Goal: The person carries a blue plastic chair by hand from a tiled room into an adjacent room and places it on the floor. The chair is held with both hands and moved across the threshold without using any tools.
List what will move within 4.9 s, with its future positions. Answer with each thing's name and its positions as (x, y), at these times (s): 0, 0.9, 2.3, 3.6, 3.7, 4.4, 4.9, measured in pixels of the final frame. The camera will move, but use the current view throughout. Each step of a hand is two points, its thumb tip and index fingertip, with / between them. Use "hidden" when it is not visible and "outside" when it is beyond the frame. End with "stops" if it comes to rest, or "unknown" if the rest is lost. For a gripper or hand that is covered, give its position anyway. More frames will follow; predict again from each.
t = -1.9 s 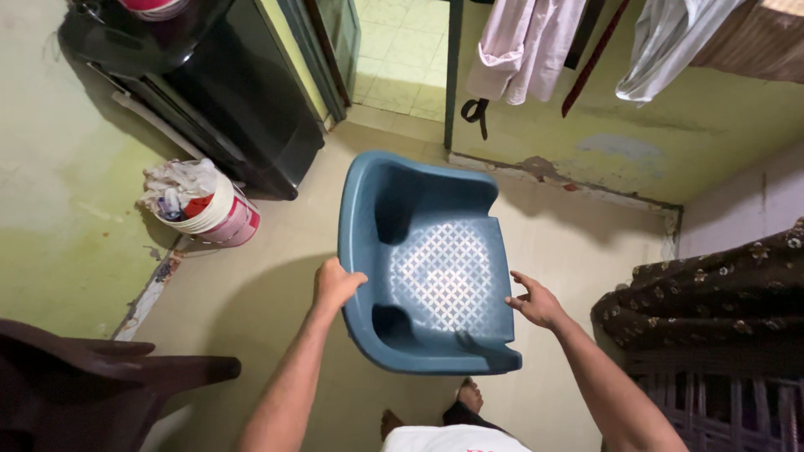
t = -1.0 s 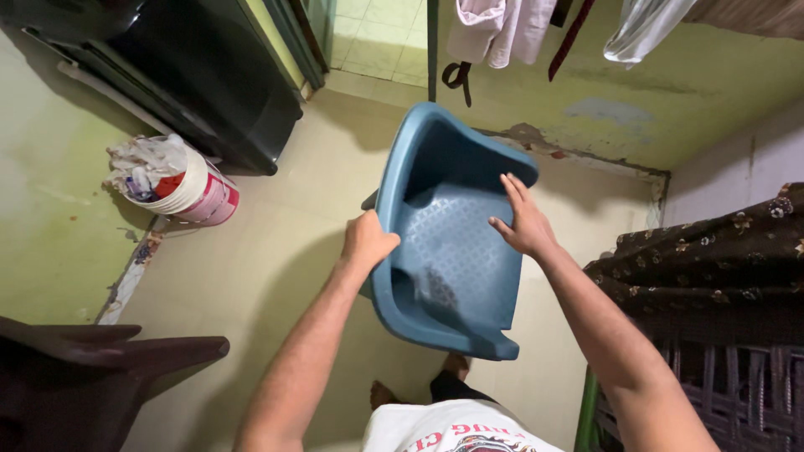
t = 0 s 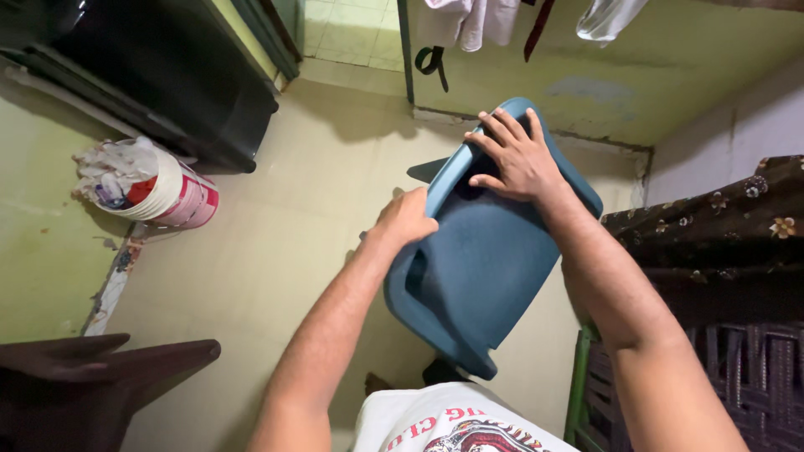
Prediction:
blue plastic chair: (487, 241) (487, 222) (488, 266) (473, 213) (473, 212) (502, 184) (532, 175)
left hand: (430, 222)/(425, 204) (406, 258)/(389, 226) (400, 282)/(391, 289) (398, 180)/(396, 181) (397, 183)/(395, 180) (386, 190)/(378, 176) (422, 186)/(412, 174)
right hand: (469, 185)/(470, 134) (491, 150)/(507, 110) (545, 203)/(586, 189) (550, 177)/(584, 163) (551, 176)/(584, 162) (588, 121)/(620, 107) (623, 115)/(650, 104)

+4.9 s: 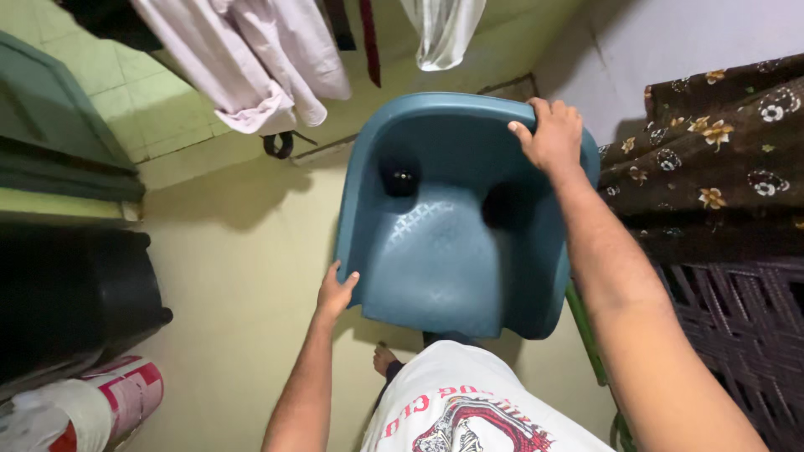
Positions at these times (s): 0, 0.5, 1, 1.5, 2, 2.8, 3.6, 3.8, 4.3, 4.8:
blue plastic chair: (457, 216) (460, 194) (468, 184) (471, 188) (472, 176) (475, 196) (466, 178) (464, 178) (471, 181) (471, 181)
left hand: (357, 274)/(338, 261) (365, 268)/(346, 256) (380, 266)/(364, 251) (373, 257)/(359, 253) (371, 241)/(359, 235) (358, 262)/(349, 250) (373, 250)/(350, 239) (362, 238)/(344, 228) (339, 254)/(324, 240) (194, 394)/(172, 378)
right hand: (512, 125)/(531, 102) (520, 109)/(536, 86) (538, 111)/(552, 78) (564, 235)/(589, 221) (555, 235)/(588, 208) (461, 214)/(483, 186) (546, 261)/(574, 242) (537, 266)/(563, 246) (421, 238)/(441, 200) (268, 353)/(275, 302)

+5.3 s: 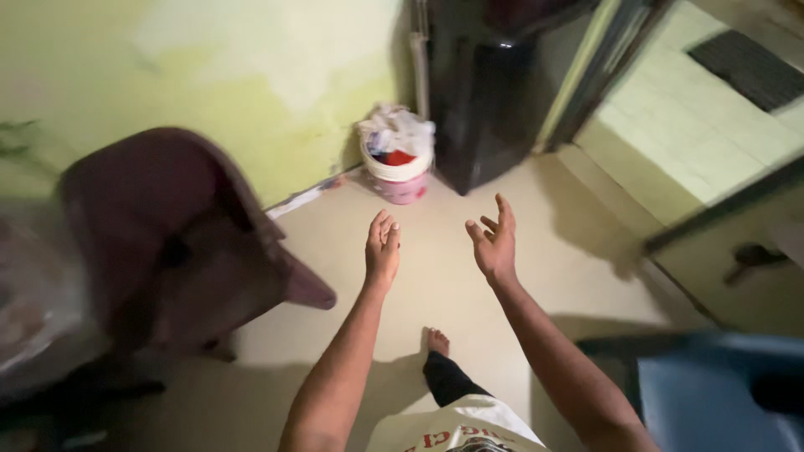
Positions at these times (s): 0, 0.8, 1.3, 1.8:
left hand: (395, 227)/(385, 213) (236, 225)/(222, 226) (150, 253)/(140, 256) (125, 313)/(127, 321)
right hand: (470, 225)/(501, 196) (291, 167)/(301, 136) (233, 187)/(242, 153) (273, 243)/(288, 213)

